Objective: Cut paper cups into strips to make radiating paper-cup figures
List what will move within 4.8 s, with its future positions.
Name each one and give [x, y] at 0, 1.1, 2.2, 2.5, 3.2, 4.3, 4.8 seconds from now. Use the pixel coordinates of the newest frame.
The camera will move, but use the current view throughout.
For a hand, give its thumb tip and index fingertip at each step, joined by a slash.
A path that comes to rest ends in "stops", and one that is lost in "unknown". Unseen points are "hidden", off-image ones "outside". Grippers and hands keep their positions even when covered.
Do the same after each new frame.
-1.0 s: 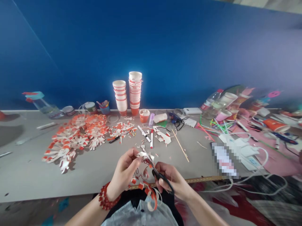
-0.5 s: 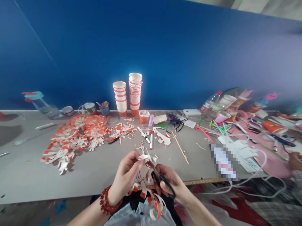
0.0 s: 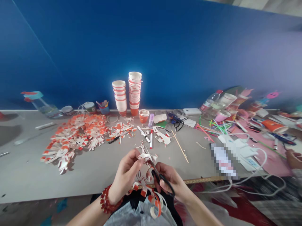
orange and white paper-cup figure with radiating strips: [145, 180] [143, 178] [138, 177] [137, 177] [134, 176] [133, 169] [133, 156]
left hand: [145, 157]/[141, 163] [143, 157]/[140, 163] [146, 157]/[142, 163] [146, 158]/[142, 163] [146, 160]/[140, 163] [144, 157]/[142, 154] [142, 170]/[147, 170]
right hand: [161, 182]/[155, 178] [160, 181]/[157, 178] [159, 183]/[166, 180] [160, 182]/[167, 181] [165, 187]/[170, 184] [162, 182]/[170, 182] [158, 180]/[160, 182]

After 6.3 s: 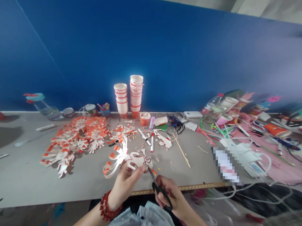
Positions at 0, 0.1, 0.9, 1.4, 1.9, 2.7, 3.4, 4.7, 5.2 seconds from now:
black-handled scissors: [156, 185] [156, 185] [158, 186] [157, 186] [157, 184] [156, 184] [157, 184] [156, 181] [159, 178]
orange and white paper-cup figure with radiating strips: [128, 159] [128, 158] [130, 153] [130, 152] [131, 152] [131, 151] [132, 151] [133, 161] [142, 168]
left hand: [144, 163]/[143, 170] [144, 163]/[143, 169] [145, 165]/[144, 171] [144, 165]/[142, 171] [145, 165]/[143, 171] [145, 166]/[142, 171] [146, 167]/[143, 173] [150, 168]/[148, 173] [138, 180]/[137, 186]
right hand: [159, 194]/[158, 192] [159, 194]/[158, 193] [162, 196]/[159, 194] [160, 194]/[158, 195] [160, 192]/[158, 192] [158, 193]/[159, 192] [158, 194]/[159, 192] [162, 193]/[151, 186] [164, 189]/[159, 185]

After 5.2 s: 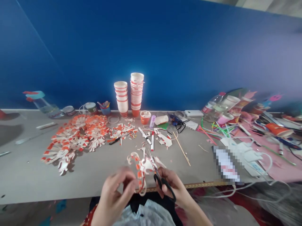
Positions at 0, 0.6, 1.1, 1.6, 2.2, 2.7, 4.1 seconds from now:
black-handled scissors: [159, 178] [161, 183] [162, 184] stops
orange and white paper-cup figure with radiating strips: [143, 167] [141, 179] [142, 179] [143, 180] [143, 180] [149, 184] [153, 187]
left hand: [139, 179]/[138, 185] [149, 164]/[150, 173] [149, 169]/[150, 176] [151, 168]/[150, 176] [151, 168]/[150, 177] [151, 166]/[152, 176] [151, 167]/[151, 180]
right hand: [164, 189]/[159, 185] [166, 194]/[162, 187] [168, 196]/[163, 189] [166, 195]/[163, 189] [165, 195]/[163, 189] [168, 198]/[160, 188] [168, 197]/[155, 187]

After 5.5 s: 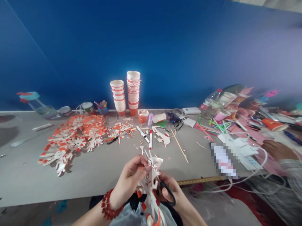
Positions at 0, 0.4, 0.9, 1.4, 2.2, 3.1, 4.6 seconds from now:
right hand: [164, 192]/[154, 188] [163, 194]/[152, 183] [162, 193]/[150, 184] [162, 192]/[152, 186] [160, 191]/[151, 187] [163, 191]/[154, 186] [165, 188]/[164, 185]

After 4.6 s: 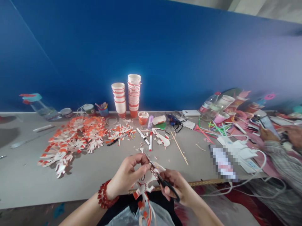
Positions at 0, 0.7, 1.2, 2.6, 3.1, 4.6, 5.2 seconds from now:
black-handled scissors: [161, 181] [160, 179] [159, 178] [162, 161] [155, 179] [152, 178] [152, 177]
orange and white paper-cup figure with radiating strips: [145, 186] [140, 183] [138, 179] [137, 162] [129, 155] [126, 157] [127, 156]
left hand: [149, 164]/[146, 171] [148, 164]/[146, 169] [147, 163]/[145, 168] [145, 174]/[147, 168] [143, 162]/[145, 162] [144, 160]/[146, 164] [144, 160]/[147, 163]
right hand: [165, 190]/[164, 187] [164, 190]/[165, 185] [162, 188]/[163, 185] [150, 166]/[157, 162] [154, 187]/[154, 184] [151, 186]/[153, 185] [151, 185]/[153, 186]

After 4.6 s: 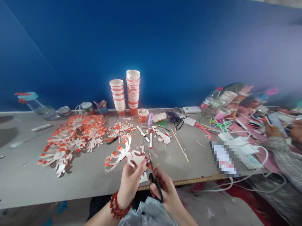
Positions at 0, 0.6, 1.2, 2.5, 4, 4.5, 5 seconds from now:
black-handled scissors: [153, 176] [153, 175] [155, 175] [154, 171] [156, 165] [173, 161] [147, 176]
orange and white paper-cup figure with radiating strips: [126, 155] [127, 154] [127, 151] [134, 155] [125, 151] stops
left hand: [144, 159]/[147, 162] [145, 158]/[148, 161] [145, 157]/[145, 160] [149, 176]/[149, 171] [135, 158]/[135, 162] [133, 156]/[132, 160] [132, 159]/[137, 154]
right hand: [152, 185]/[154, 183] [152, 184]/[154, 184] [150, 180]/[159, 182] [153, 158]/[148, 158] [161, 169]/[160, 165] [172, 172]/[166, 166] [148, 192]/[144, 186]

